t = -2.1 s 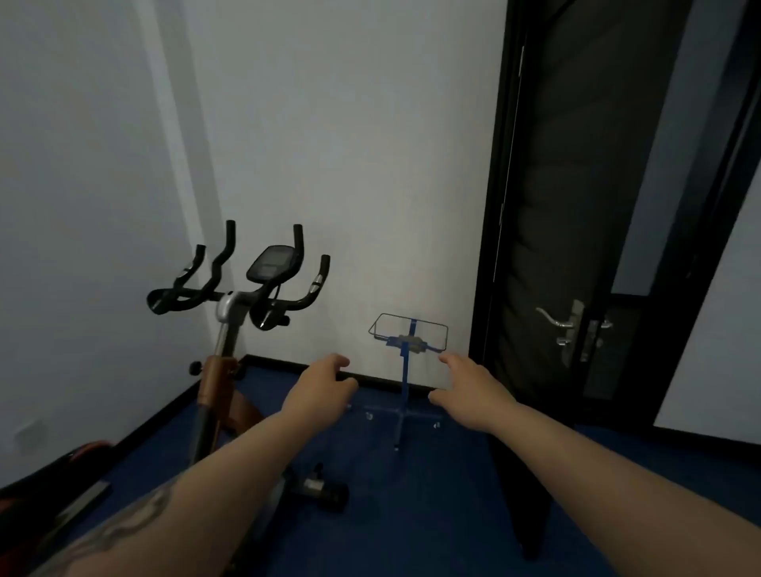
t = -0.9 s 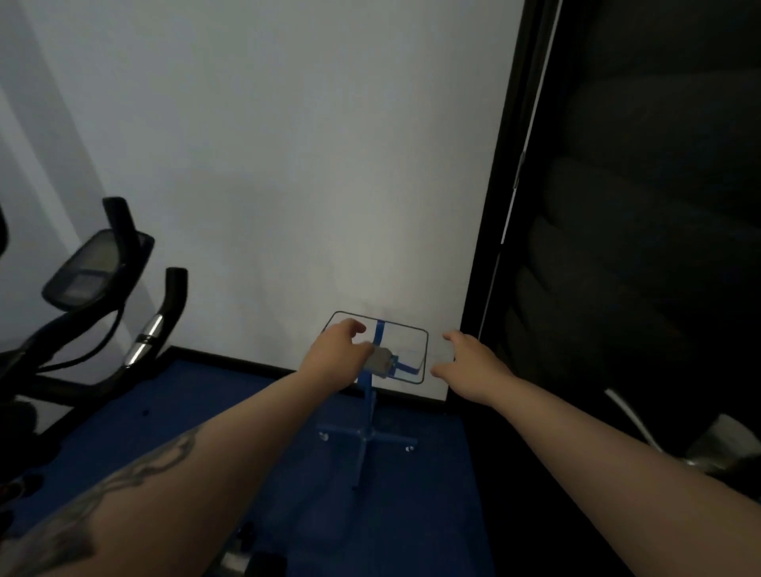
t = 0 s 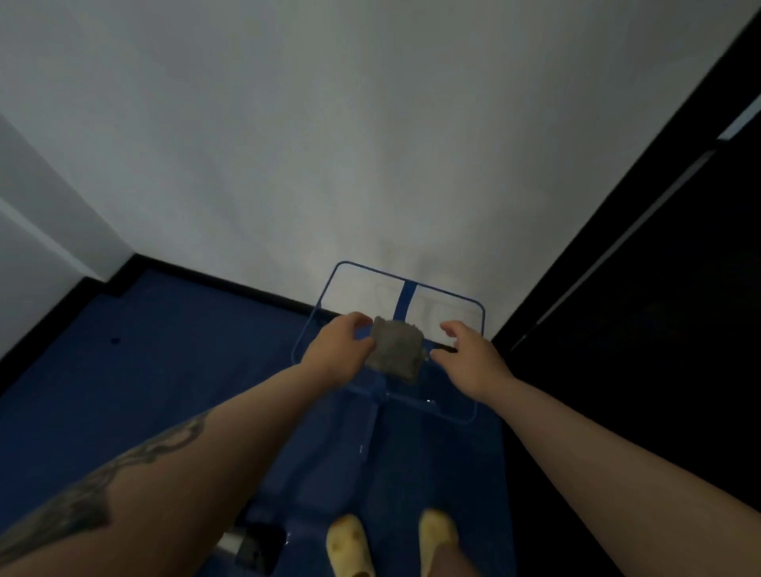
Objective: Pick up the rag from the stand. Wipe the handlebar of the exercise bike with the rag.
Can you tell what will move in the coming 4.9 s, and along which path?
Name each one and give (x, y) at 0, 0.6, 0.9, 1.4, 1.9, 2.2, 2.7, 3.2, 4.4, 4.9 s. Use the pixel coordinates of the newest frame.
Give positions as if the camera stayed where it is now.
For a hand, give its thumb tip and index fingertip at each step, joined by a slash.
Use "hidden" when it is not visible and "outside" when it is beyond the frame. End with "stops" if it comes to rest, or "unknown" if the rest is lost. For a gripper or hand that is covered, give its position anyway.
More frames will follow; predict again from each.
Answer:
gray rag: (396, 349) (396, 349) (396, 349) (390, 343) (386, 352) (384, 339) (384, 348) outside hidden hidden
left hand: (370, 337)/(371, 320) (374, 350)/(373, 338) (361, 353)/(359, 343) (364, 352)/(368, 342) (369, 350)/(372, 339) (359, 334)/(359, 321) (340, 341)/(344, 319) outside unknown
right hand: (431, 348)/(442, 321) (387, 355)/(389, 341) (389, 379)/(387, 347) (390, 350)/(397, 358) (388, 360)/(394, 353) (386, 345)/(395, 343) (393, 349)/(388, 335) outside unknown

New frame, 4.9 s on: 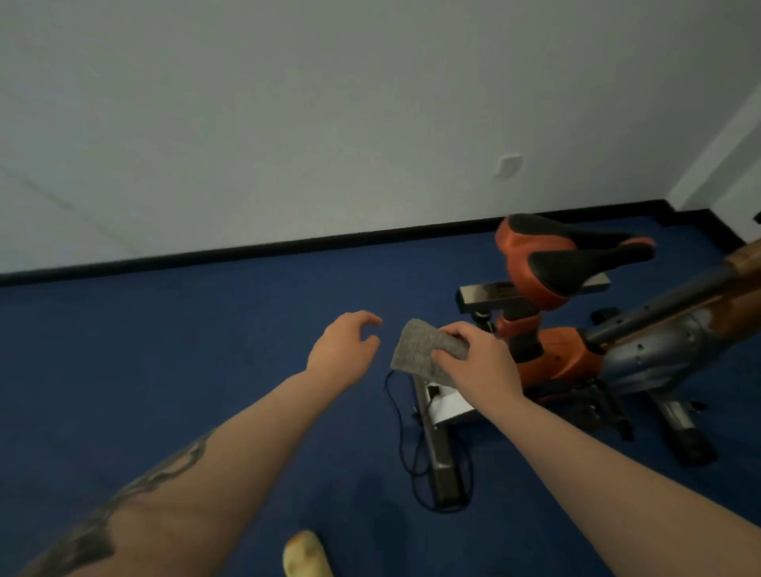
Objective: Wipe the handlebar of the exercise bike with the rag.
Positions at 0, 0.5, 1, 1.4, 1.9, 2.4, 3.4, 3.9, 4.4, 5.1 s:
gray rag: (427, 351) (396, 238) (469, 140) (530, 99) (655, 87) outside outside outside outside outside
left hand: (369, 332)/(378, 316) (355, 211)/(368, 203) (431, 126)/(444, 121) (506, 80)/(520, 78) (652, 46)/(674, 44) outside outside outside outside outside
right hand: (434, 350)/(435, 336) (396, 230)/(402, 224) (468, 130)/(476, 122) (530, 89)/(537, 79) (658, 75)/(668, 66) outside outside outside outside outside

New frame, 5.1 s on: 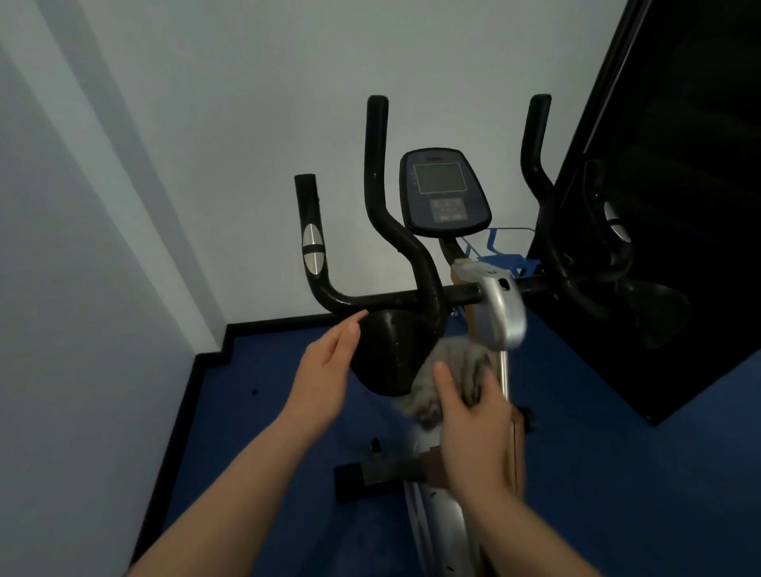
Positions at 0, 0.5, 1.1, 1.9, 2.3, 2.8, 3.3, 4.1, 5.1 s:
gray rag: (446, 378) (405, 356) (380, 361) (373, 356) (357, 336) (368, 342) (433, 333) (435, 357) (418, 319)
left hand: (357, 324)/(373, 308) (355, 331)/(373, 312) (353, 335)/(373, 307) (336, 322)/(372, 322) (321, 332)/(358, 323) (338, 327)/(365, 309) (374, 316)/(392, 299) (369, 319)/(387, 303) (372, 332)/(387, 311)
right hand: (441, 362)/(442, 356) (398, 341)/(427, 328) (380, 364)/(383, 336) (378, 331)/(375, 317) (354, 346)/(353, 309) (369, 339)/(368, 313) (421, 334)/(435, 312) (435, 346)/(437, 345) (410, 310)/(418, 296)

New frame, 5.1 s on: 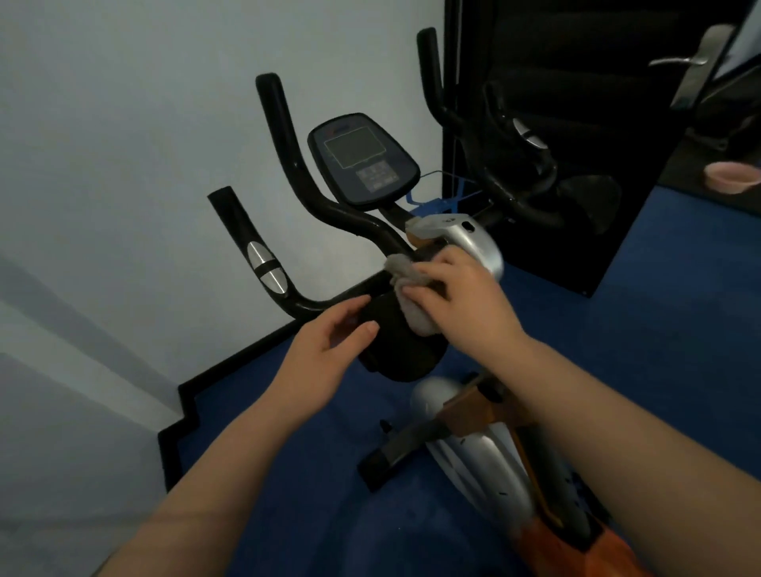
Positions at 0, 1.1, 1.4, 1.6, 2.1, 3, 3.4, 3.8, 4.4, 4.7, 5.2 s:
gray rag: (411, 292) (378, 303) (440, 312) (435, 288) (442, 302) (428, 296) (385, 287) (372, 301) (399, 338) (398, 351) (431, 324)
left hand: (376, 325)/(378, 297) (355, 291)/(388, 279) (374, 292)/(394, 281) (373, 288)/(399, 280) (350, 290)/(383, 292) (351, 309)/(375, 290) (357, 306)/(381, 292) (342, 304)/(377, 297) (356, 307)/(383, 291) (346, 302)/(382, 290) (358, 283)/(389, 280)
right hand: (402, 286)/(399, 269) (385, 314)/(383, 290) (438, 315)/(437, 288) (432, 300)/(434, 271) (429, 310)/(434, 287) (420, 300)/(420, 285) (391, 291)/(384, 264) (384, 308)/(385, 298) (406, 351)/(397, 316) (396, 353)/(390, 320) (435, 323)/(425, 289)

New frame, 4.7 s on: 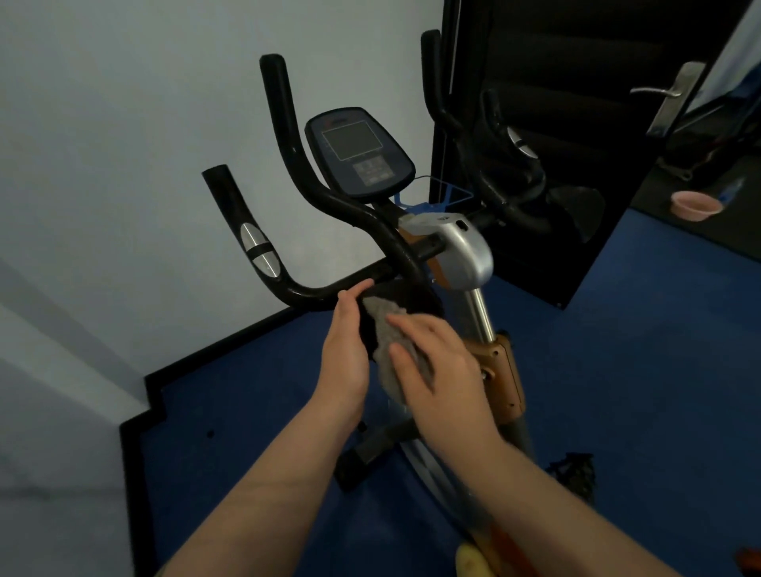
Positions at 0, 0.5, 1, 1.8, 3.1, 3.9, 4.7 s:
gray rag: (392, 340) (426, 315) (454, 250) (422, 257) (397, 241) (398, 248) (435, 262)
left hand: (342, 288)/(379, 280) (356, 270)/(387, 271) (379, 276)/(399, 273) (358, 261)/(358, 259) (374, 270)/(376, 281) (372, 286)/(377, 285) (353, 292)/(372, 279)
right hand: (390, 343)/(385, 309) (431, 315)/(423, 280) (456, 237)/(458, 214) (416, 271)/(412, 239) (392, 242)/(383, 216) (396, 248)/(392, 222) (429, 245)/(428, 236)

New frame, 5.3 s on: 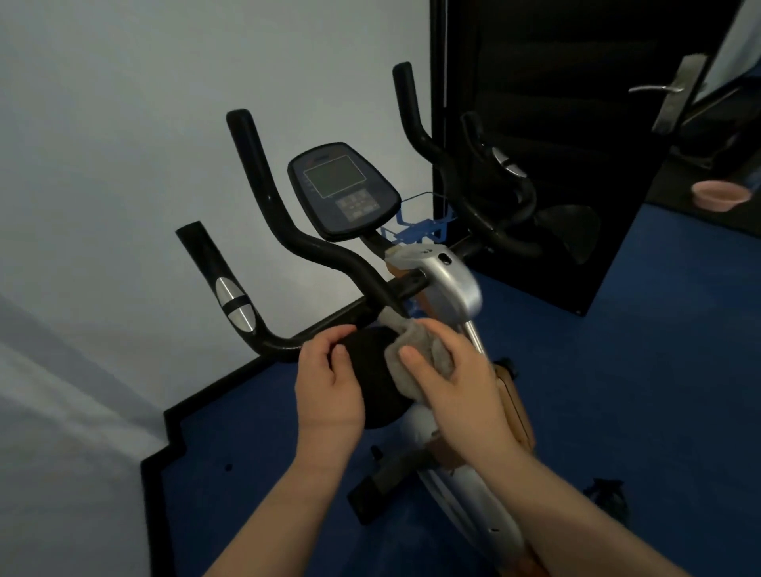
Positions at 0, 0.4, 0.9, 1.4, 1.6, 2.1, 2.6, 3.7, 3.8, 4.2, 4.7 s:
gray rag: (413, 353) (417, 386) (483, 309) (439, 258) (428, 257) (401, 289) (405, 270) (396, 254) (389, 253) (398, 254) (438, 266)
left hand: (337, 345)/(353, 324) (339, 343)/(359, 321) (369, 312)/(383, 298) (394, 297)/(394, 327) (378, 285)/(385, 316) (337, 312)/(340, 300) (346, 313)/(350, 299) (380, 291)/(382, 314) (376, 289)/(380, 312) (380, 286)/(382, 311) (377, 298)/(382, 321)
right hand: (400, 346)/(404, 320) (409, 377)/(420, 350) (475, 305)/(484, 282) (445, 266)/(445, 239) (436, 272)/(431, 247) (404, 277)/(384, 271) (408, 280)/(383, 269) (397, 241)/(402, 250) (389, 239)/(393, 248) (400, 238)/(397, 250) (454, 285)/(452, 255)

